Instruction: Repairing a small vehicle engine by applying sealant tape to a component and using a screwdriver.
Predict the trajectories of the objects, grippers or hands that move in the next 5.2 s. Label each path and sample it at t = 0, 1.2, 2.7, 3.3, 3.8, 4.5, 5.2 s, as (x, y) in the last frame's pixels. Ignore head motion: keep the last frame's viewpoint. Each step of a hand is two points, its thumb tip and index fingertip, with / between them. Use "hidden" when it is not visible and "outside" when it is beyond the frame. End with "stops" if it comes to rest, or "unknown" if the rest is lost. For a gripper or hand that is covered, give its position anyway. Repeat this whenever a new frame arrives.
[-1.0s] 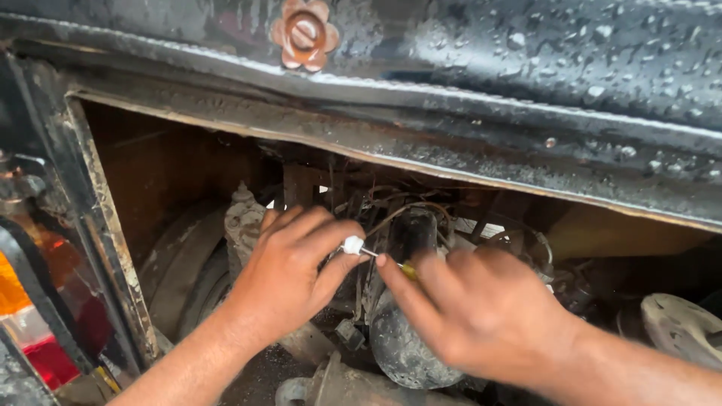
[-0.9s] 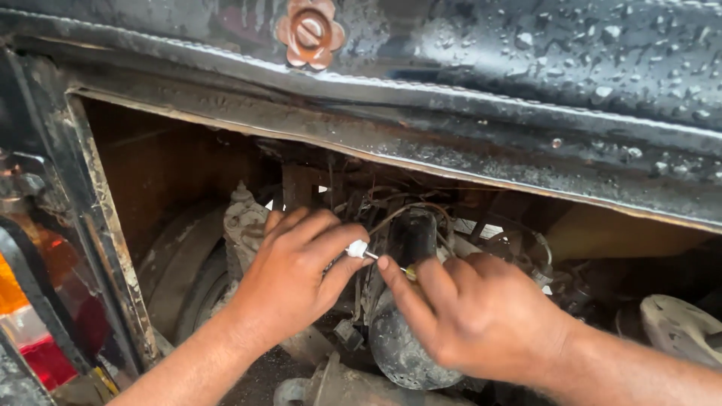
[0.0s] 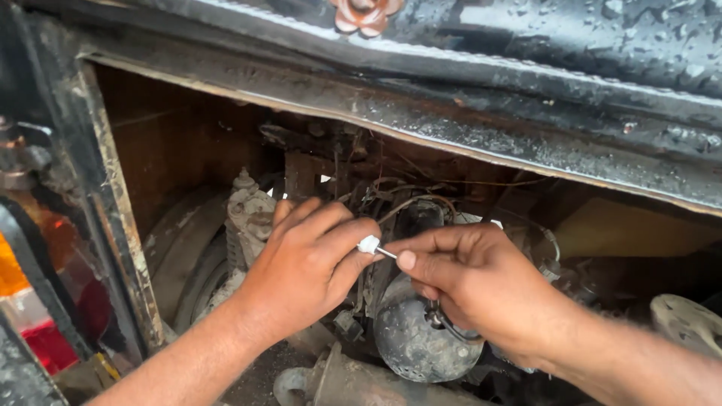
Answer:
small white component: (369, 245) (379, 259) (373, 266) (351, 240) stops
yellow-handled screwdriver: (390, 255) (392, 267) (403, 280) (448, 291) (445, 297) (372, 254) (372, 254)
left hand: (372, 254)/(371, 237) (369, 273)/(379, 244) (371, 278)/(377, 248) (358, 250)/(354, 231) (359, 257)/(356, 234) stops
right hand: (404, 273)/(393, 252) (396, 279)/(402, 290) (417, 307)/(413, 285) (462, 321)/(450, 318) (424, 303)/(415, 269) (423, 296)/(391, 248) (414, 287)/(395, 247)

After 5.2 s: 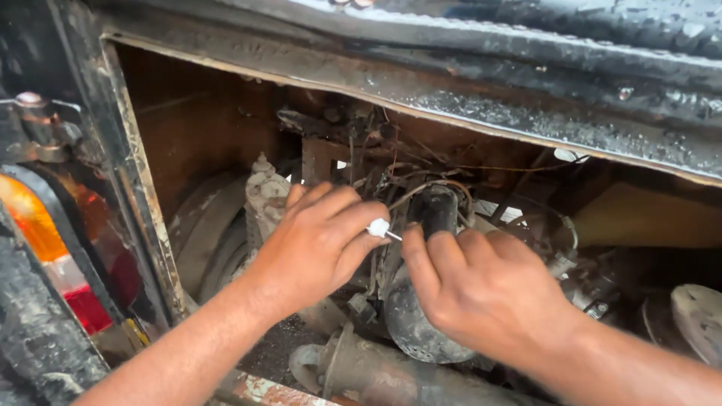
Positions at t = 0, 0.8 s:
right hand: (438, 270)/(420, 231) (418, 259)/(417, 232)

